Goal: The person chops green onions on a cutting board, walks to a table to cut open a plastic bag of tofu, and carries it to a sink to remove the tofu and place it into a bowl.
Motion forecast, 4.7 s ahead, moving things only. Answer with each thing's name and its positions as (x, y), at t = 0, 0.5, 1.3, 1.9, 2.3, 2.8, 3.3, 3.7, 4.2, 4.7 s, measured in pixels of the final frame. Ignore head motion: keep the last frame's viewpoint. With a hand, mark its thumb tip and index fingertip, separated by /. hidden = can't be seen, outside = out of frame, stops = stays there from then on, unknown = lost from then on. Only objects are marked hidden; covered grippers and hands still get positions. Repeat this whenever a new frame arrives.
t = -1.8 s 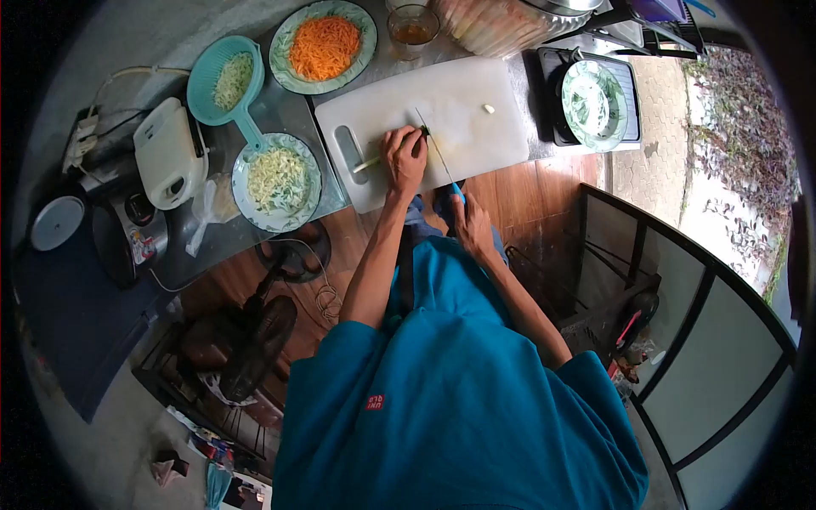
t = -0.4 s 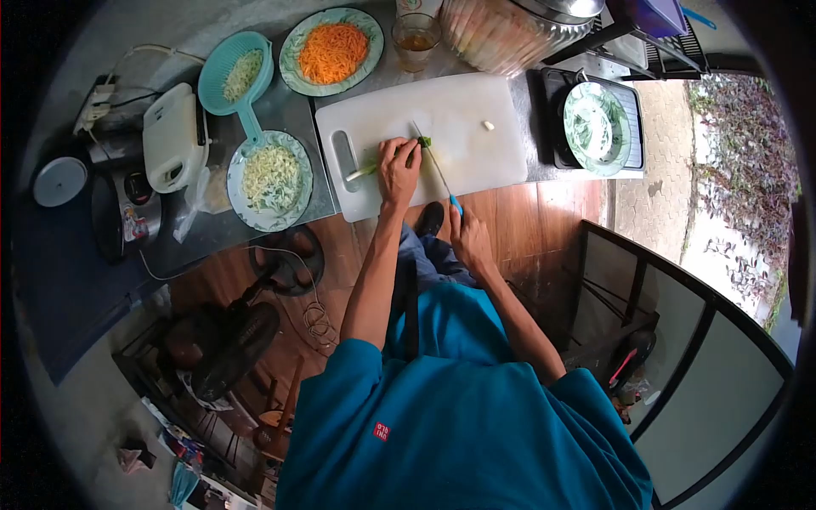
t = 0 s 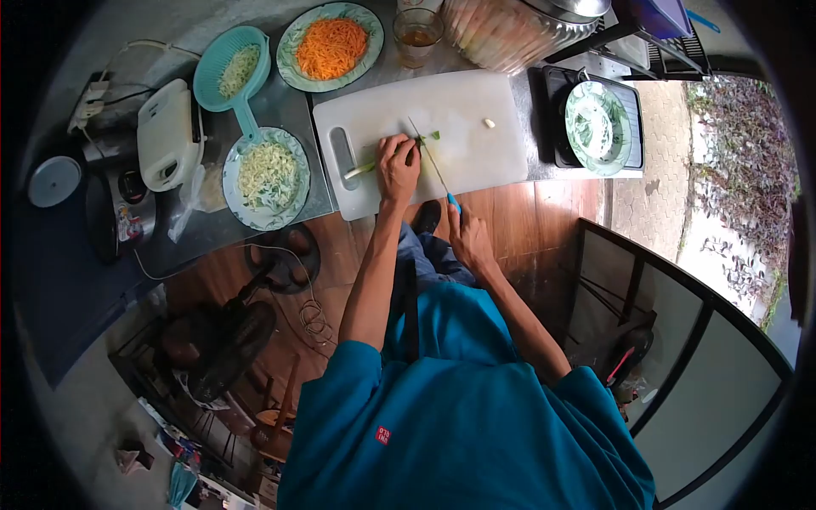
right hand: (453, 206)/(455, 214) (448, 204)/(454, 211) (442, 205)/(448, 213) (451, 207)/(454, 219) (438, 211)/(444, 221) (456, 198)/(457, 208) (438, 215)/(446, 225) (434, 207)/(442, 216) (454, 202)/(457, 214) (436, 210)/(442, 222)

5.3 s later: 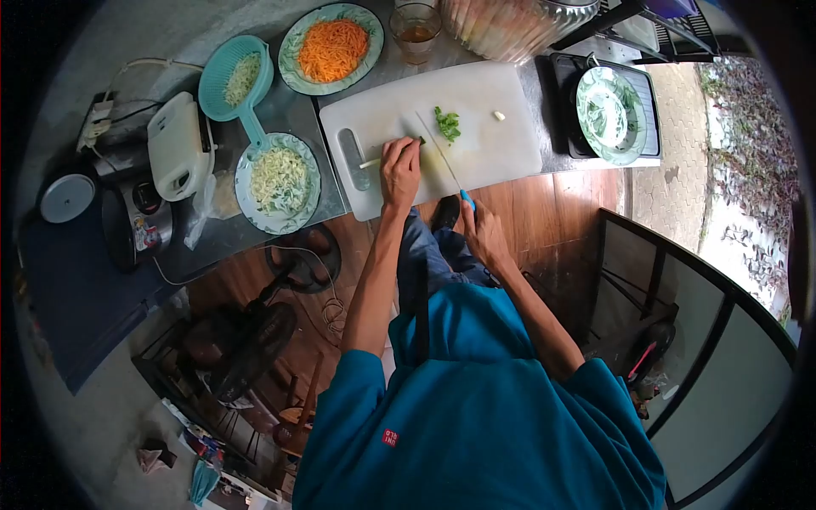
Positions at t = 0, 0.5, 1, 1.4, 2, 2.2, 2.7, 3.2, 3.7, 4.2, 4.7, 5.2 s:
blue-handled kitchen knife: (447, 164) (433, 167) (440, 171) (428, 168) (448, 165) (450, 164) (444, 165) (441, 172) (435, 174) (426, 167) (450, 162) (435, 177)
right hand: (465, 203)/(468, 213) (451, 204)/(458, 213) (458, 210)/(463, 220) (442, 208)/(450, 217) (459, 206)/(465, 212) (463, 205)/(467, 212) (461, 204)/(460, 222) (461, 210)/(464, 225) (453, 212)/(459, 223) (442, 204)/(450, 212) (463, 203)/(466, 210) (451, 216)/(457, 225)

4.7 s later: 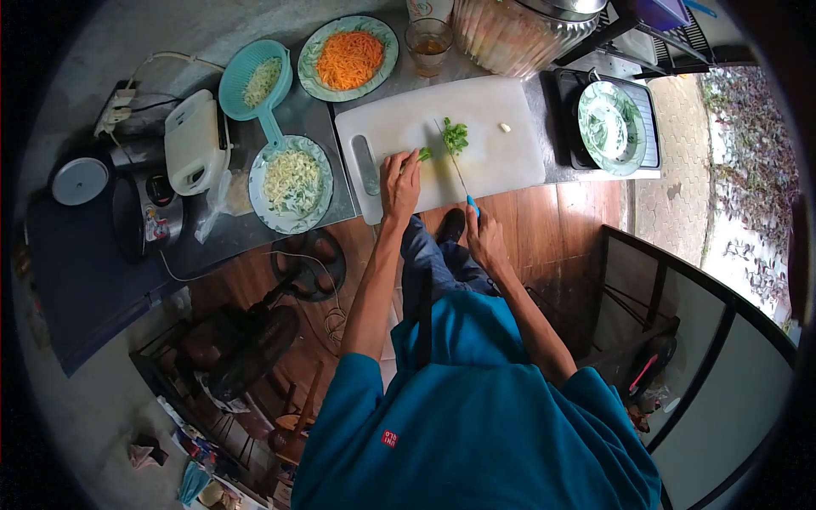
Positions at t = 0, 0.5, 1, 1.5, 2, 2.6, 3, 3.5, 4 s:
blue-handled kitchen knife: (458, 171) (443, 184) (452, 176) (439, 183) (454, 172) (433, 184) (443, 176) (435, 186) (451, 178)
right hand: (469, 210)/(472, 217) (457, 222)/(463, 232) (465, 211)/(470, 221) (456, 221)/(463, 231) (464, 209)/(471, 224) (447, 220)/(455, 230) (458, 211)/(462, 221) (451, 222)/(459, 232) (464, 216)/(471, 227)

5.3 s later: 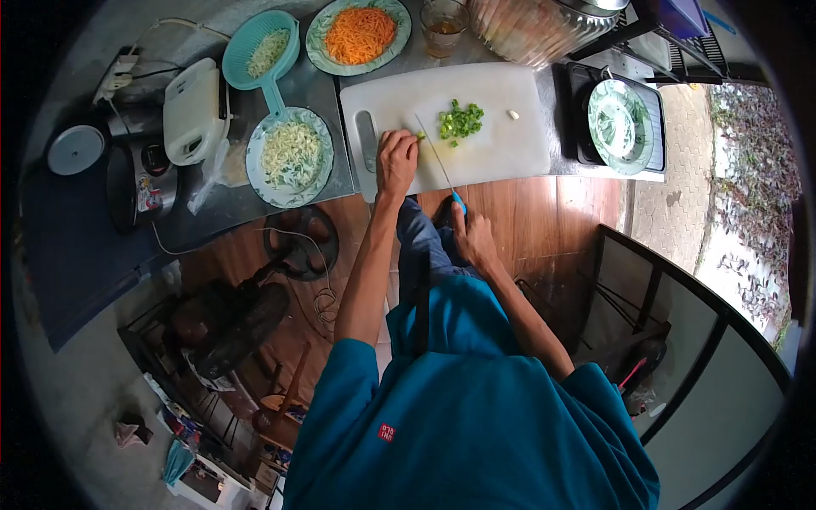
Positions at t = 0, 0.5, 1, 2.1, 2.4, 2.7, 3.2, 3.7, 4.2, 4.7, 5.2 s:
blue-handled kitchen knife: (442, 167) (433, 166) (441, 168) (426, 153) (450, 161) (448, 162) (436, 158) (450, 159) (433, 156) (446, 155) (427, 155)
right hand: (455, 210)/(460, 218) (445, 203)/(453, 214) (456, 207)/(461, 215) (440, 192)/(447, 201) (458, 198)/(463, 206) (459, 203)/(464, 209) (448, 195)/(454, 207) (463, 197)/(466, 209) (447, 195)/(453, 207) (460, 193)/(464, 204) (443, 189)/(449, 203)

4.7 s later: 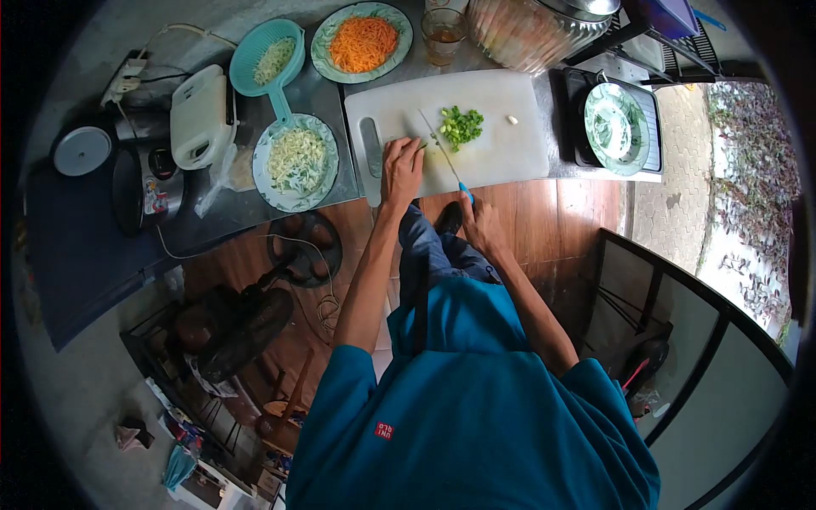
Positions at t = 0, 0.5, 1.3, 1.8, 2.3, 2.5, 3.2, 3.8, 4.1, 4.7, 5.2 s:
blue-handled kitchen knife: (447, 159) (429, 160) (446, 169) (444, 160) (456, 164) (449, 162) (457, 161) (450, 156) (435, 164) (440, 170) (446, 166)
right hand: (461, 196)/(465, 207) (445, 192)/(451, 206) (460, 199)/(466, 212) (459, 193)/(466, 208) (469, 199)/(476, 211) (463, 198)/(472, 209) (467, 200)/(472, 201) (463, 195)/(469, 205) (455, 197)/(460, 207) (454, 200)/(462, 211) (459, 203)/(469, 216)

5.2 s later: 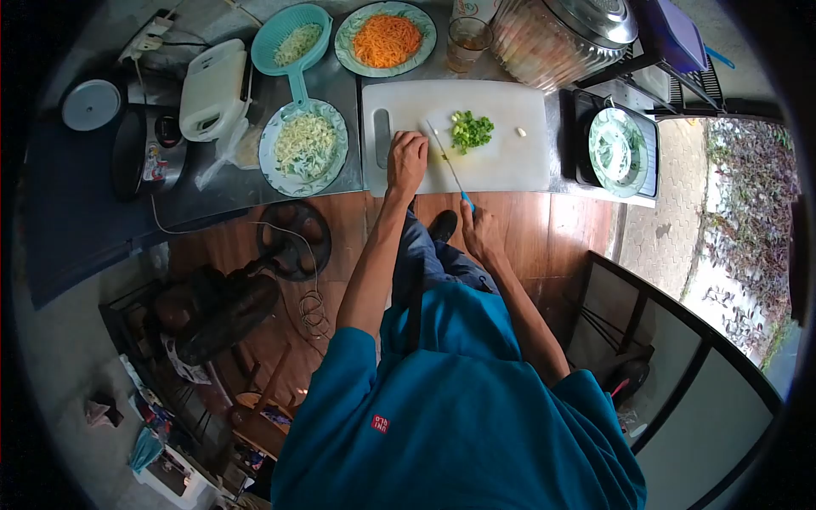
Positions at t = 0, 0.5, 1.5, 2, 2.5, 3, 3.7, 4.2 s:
blue-handled kitchen knife: (453, 168) (458, 175) (446, 177) (464, 178) (510, 174) (512, 145) (523, 151) (523, 151)
bunch of green onion stalks: (418, 139) (419, 138) (421, 141) (414, 165) hidden hidden hidden hidden
left hand: (424, 143)/(425, 138) (426, 143)/(427, 139) (422, 145)/(421, 139) (417, 168)/(406, 162) (418, 162)/(413, 162) (415, 160)/(409, 151) (418, 171)/(410, 164) (447, 147)/(446, 150)
right hand: (462, 205)/(469, 219) (469, 207)/(472, 222) (458, 206)/(465, 223) (478, 213)/(480, 229) (517, 204)/(517, 219) (517, 190)/(528, 181) (415, 159)/(427, 149) (459, 143)/(447, 148)

